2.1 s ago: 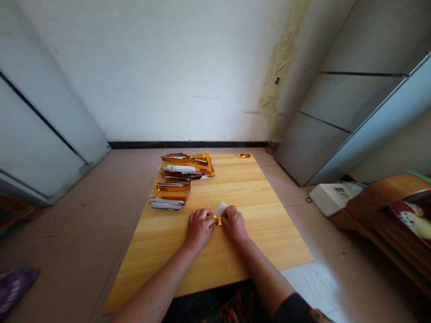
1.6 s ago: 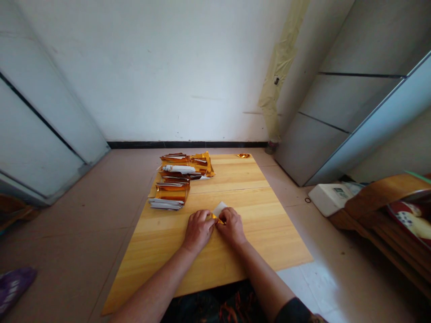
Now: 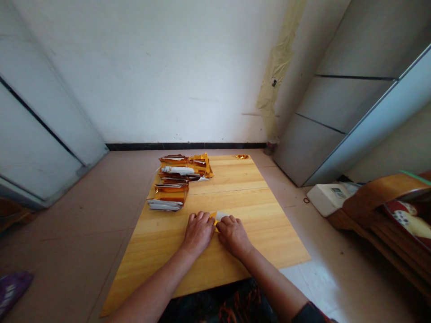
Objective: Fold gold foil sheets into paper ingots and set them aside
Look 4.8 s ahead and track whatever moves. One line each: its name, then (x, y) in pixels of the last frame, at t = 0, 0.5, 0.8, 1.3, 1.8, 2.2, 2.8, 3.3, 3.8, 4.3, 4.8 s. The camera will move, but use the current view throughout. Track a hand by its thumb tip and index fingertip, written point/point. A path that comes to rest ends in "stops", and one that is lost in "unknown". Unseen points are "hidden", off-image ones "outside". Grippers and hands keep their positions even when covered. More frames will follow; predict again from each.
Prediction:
right hand: (220, 233)/(219, 231) (222, 230)/(222, 229) (222, 227)/(223, 229) (224, 229)/(223, 225) (227, 222)/(225, 223) (225, 220)/(226, 222) (225, 217)/(226, 219) (225, 218)/(226, 219) (226, 217)/(226, 219) (229, 216)/(226, 218) (227, 219)/(225, 216)

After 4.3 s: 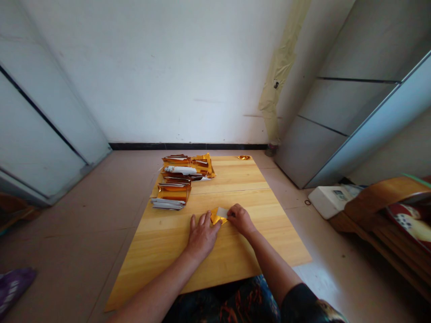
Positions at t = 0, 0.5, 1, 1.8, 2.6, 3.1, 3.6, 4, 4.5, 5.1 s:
left hand: (215, 230)/(221, 221) (214, 229)/(221, 221) (214, 229)/(221, 221) (213, 229)/(220, 222) (214, 224)/(223, 220) (215, 228)/(221, 225) (214, 229)/(219, 227) (213, 231)/(221, 227) (213, 230)/(217, 231) (217, 223)/(218, 226)
right hand: (231, 216)/(228, 217) (228, 219)/(227, 216) (227, 219)/(226, 215) (234, 217)/(228, 215) (222, 219)/(214, 214) (221, 223)/(214, 219) (220, 224)/(215, 218) (221, 222)/(216, 218) (224, 221)/(216, 218) (219, 216)/(216, 217)

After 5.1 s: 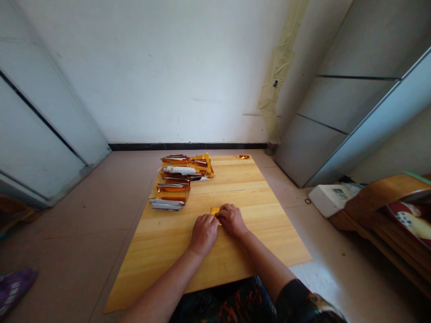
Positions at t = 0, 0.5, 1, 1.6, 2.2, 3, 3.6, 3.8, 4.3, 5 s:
right hand: (218, 216)/(215, 216) (232, 215)/(224, 214) (229, 232)/(224, 219) (225, 230)/(223, 229) (225, 227)/(224, 228) (220, 219)/(220, 221) (219, 219)/(219, 220) (219, 219)/(219, 219) (218, 218)/(219, 218) (227, 219)/(226, 216)

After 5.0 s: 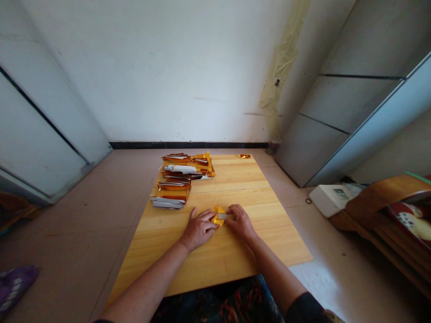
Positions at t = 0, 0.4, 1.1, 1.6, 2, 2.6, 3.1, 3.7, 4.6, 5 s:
left hand: (213, 229)/(219, 229) (213, 229)/(219, 229) (212, 229)/(219, 228) (215, 229)/(218, 229) (214, 228)/(221, 226) (212, 228)/(220, 227) (211, 227)/(220, 226) (210, 228)/(219, 228) (204, 219)/(216, 219) (211, 218)/(215, 218)
right hand: (228, 218)/(226, 215) (228, 221)/(224, 218) (231, 218)/(226, 215) (231, 219)/(223, 214) (226, 223)/(220, 226) (224, 222)/(221, 222) (225, 221)/(222, 221) (226, 218)/(223, 220) (222, 227)/(220, 221) (221, 218)/(222, 221)

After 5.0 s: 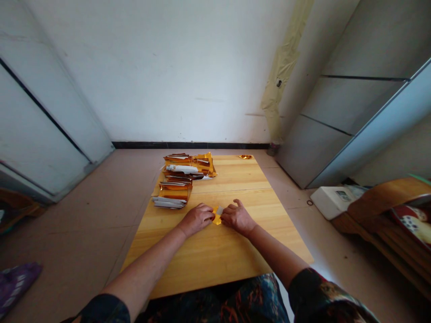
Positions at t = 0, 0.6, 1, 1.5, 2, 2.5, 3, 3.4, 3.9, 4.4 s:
gold foil sheet with white backing: (218, 215) (221, 234) (220, 217) (219, 207) stops
left hand: (212, 219)/(216, 218) (218, 251)/(219, 241) (216, 227)/(218, 223) (216, 213)/(215, 213) (213, 211)/(215, 212) (211, 211)/(215, 212) (211, 207)/(215, 206) (210, 206)/(213, 203) stops
right hand: (222, 219)/(223, 221) (222, 253)/(223, 234) (223, 222)/(225, 220) (221, 216)/(224, 211) (223, 209)/(223, 211) (225, 208)/(225, 209) (225, 206)/(226, 207) stops

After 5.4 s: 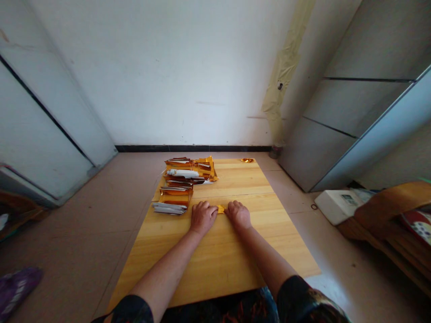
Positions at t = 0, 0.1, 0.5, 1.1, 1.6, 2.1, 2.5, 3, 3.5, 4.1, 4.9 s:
left hand: (216, 211)/(218, 211) (217, 212)/(218, 211) (219, 212)/(217, 216) (215, 222)/(221, 214) (218, 223)/(222, 215) (211, 222)/(219, 219) (211, 222)/(219, 219) (211, 222)/(218, 219) (211, 223)/(218, 219) (210, 216)/(214, 217) (209, 214)/(211, 213)
right hand: (227, 209)/(230, 209) (228, 209)/(229, 209) (227, 208)/(230, 209) (229, 211)/(232, 212) (234, 207)/(230, 205) (227, 211)/(223, 211) (220, 214)/(223, 211) (229, 213)/(226, 210) (237, 212)/(233, 209) (224, 213)/(221, 212) (223, 213)/(220, 211)

